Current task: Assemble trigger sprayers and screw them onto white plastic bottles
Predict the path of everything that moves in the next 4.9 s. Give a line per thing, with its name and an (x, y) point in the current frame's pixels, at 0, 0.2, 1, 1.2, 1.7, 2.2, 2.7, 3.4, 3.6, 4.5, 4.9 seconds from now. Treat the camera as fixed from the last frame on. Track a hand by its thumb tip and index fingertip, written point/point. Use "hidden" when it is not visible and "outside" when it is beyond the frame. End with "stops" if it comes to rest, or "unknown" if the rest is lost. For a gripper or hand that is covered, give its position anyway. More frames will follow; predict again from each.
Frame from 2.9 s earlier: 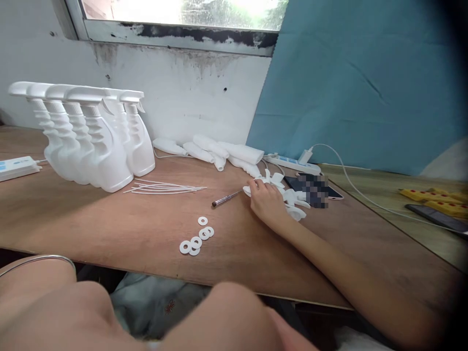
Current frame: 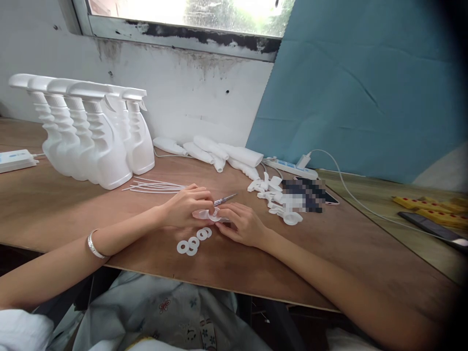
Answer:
left hand: (214, 222)/(211, 216) (213, 223)/(210, 217) (214, 222)/(209, 217) (213, 219)/(213, 215) (214, 219)/(211, 214) (213, 218)/(210, 214) (214, 224)/(212, 213) (215, 222)/(213, 214) (215, 222)/(215, 215) (203, 198)/(208, 189) (152, 181)/(158, 178)
right hand: (219, 222)/(214, 217) (218, 222)/(214, 219) (218, 222)/(214, 218) (219, 220)/(215, 218) (219, 220)/(215, 217) (217, 219)/(215, 216) (217, 222)/(216, 213) (216, 223)/(216, 211) (217, 222)/(217, 209) (217, 219)/(218, 202) (219, 219)/(218, 203)

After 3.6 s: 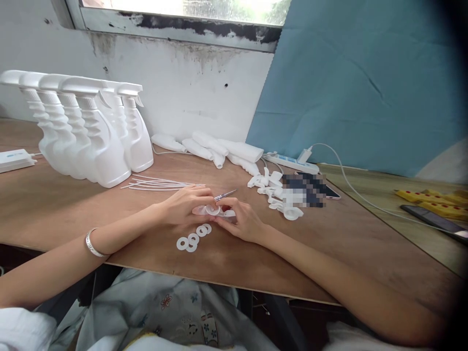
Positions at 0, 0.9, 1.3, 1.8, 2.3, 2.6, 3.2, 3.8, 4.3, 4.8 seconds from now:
thin white dip tube: hidden hidden hidden hidden (178, 179) (170, 181) (178, 183) (146, 175) (132, 184) (133, 190)
left hand: (215, 218)/(214, 211) (202, 195)/(207, 185) (151, 178)/(156, 175) (149, 185)/(152, 185) (164, 177)/(166, 179) (154, 179)/(156, 179) (171, 178)/(173, 180) (140, 180)/(138, 181) (128, 190)/(126, 188) (130, 196)/(127, 195)

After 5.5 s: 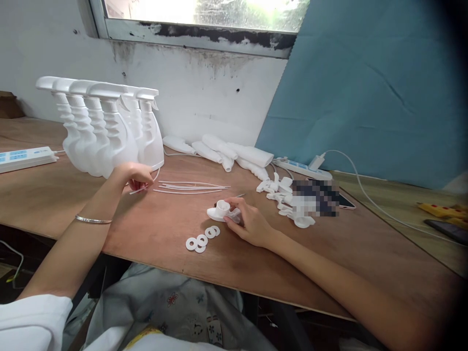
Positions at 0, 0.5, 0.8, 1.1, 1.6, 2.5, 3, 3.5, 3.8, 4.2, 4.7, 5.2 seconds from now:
thin white dip tube: (150, 181) (175, 172) (226, 140) (209, 137) (208, 144) (209, 144) (210, 144) stops
left hand: (148, 189)/(145, 190) (184, 172)/(179, 175) (224, 165)/(216, 165) (223, 167)/(219, 167) (227, 174)/(223, 174) (227, 176)/(224, 175) (227, 177)/(225, 177) (227, 175)/(224, 176) (226, 175)/(224, 175) (227, 175)/(224, 175) stops

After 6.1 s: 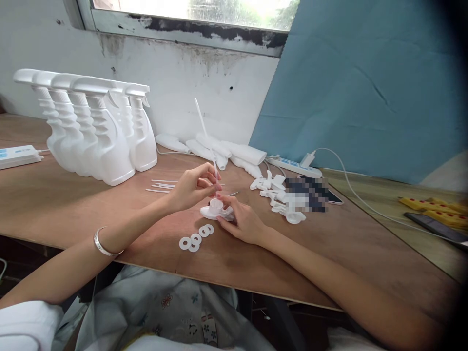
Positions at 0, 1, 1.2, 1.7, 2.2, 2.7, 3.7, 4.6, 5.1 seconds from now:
thin white dip tube: (209, 145) (203, 143) (205, 143) (208, 144) (211, 145) (213, 145) (195, 150) (188, 158) (189, 160)
left hand: (224, 187)/(218, 182) (224, 188)/(216, 183) (224, 187)/(217, 183) (224, 187)/(216, 183) (223, 188)/(217, 184) (222, 191)/(218, 186) (222, 196)/(218, 195) (220, 197)/(221, 201) (220, 199)/(221, 204)

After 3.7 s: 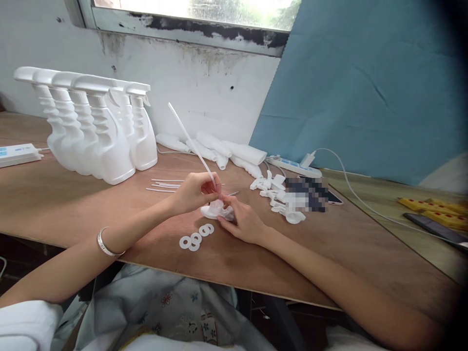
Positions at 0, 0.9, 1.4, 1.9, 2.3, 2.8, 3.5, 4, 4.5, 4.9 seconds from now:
white trigger sprayer head: (216, 210) (216, 210) (216, 211) (219, 210) (218, 208) (219, 204) (218, 202) (214, 194) (208, 201) (204, 196)
thin white dip tube: (196, 149) (189, 157) (190, 160) (212, 148) (213, 149) (216, 152) (219, 163) (253, 142) (238, 153) (165, 181)
left hand: (222, 196)/(218, 194) (221, 197)/(222, 200) (221, 198)/(222, 204) (225, 204)/(225, 195) (224, 220)/(229, 206) (227, 204)/(225, 196) (227, 192)/(224, 195) (216, 198)/(217, 196) (211, 208)/(213, 198) (210, 200)/(223, 192)
right hand: (220, 217)/(218, 199) (220, 217)/(219, 201) (220, 217)/(219, 202) (221, 217)/(218, 199) (222, 218)/(218, 202) (223, 212)/(223, 195) (226, 213)/(222, 191) (226, 212)/(219, 197) (224, 198)/(223, 186) (229, 174)/(219, 166)

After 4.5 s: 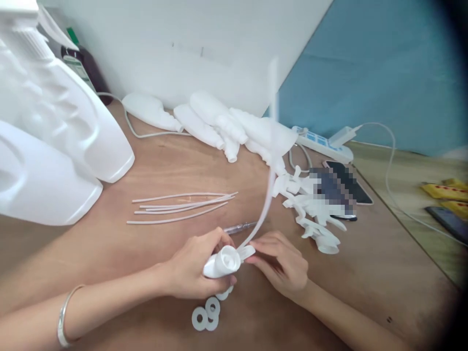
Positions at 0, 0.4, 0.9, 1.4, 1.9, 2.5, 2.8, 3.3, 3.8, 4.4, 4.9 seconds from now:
white trigger sprayer head: (226, 261) (222, 261) (222, 263) (221, 264) (221, 266) (221, 267) (219, 258) (221, 256) (195, 236) (195, 229) (194, 229)
thin white dip tube: (274, 166) (153, 231) (162, 227) (171, 223) (209, 193) (219, 196) (219, 211) hidden hidden hidden hidden
white plastic bottle: (150, 111) (150, 111) (147, 109) (151, 110) outside outside (226, 59) (262, 182) (262, 188) stops
left hand: (234, 284)/(233, 255) (234, 280)/(249, 243) unknown
right hand: (251, 256)/(252, 246) (264, 227)/(250, 219) (155, 119)/(156, 102) (146, 111)/(150, 102) unknown

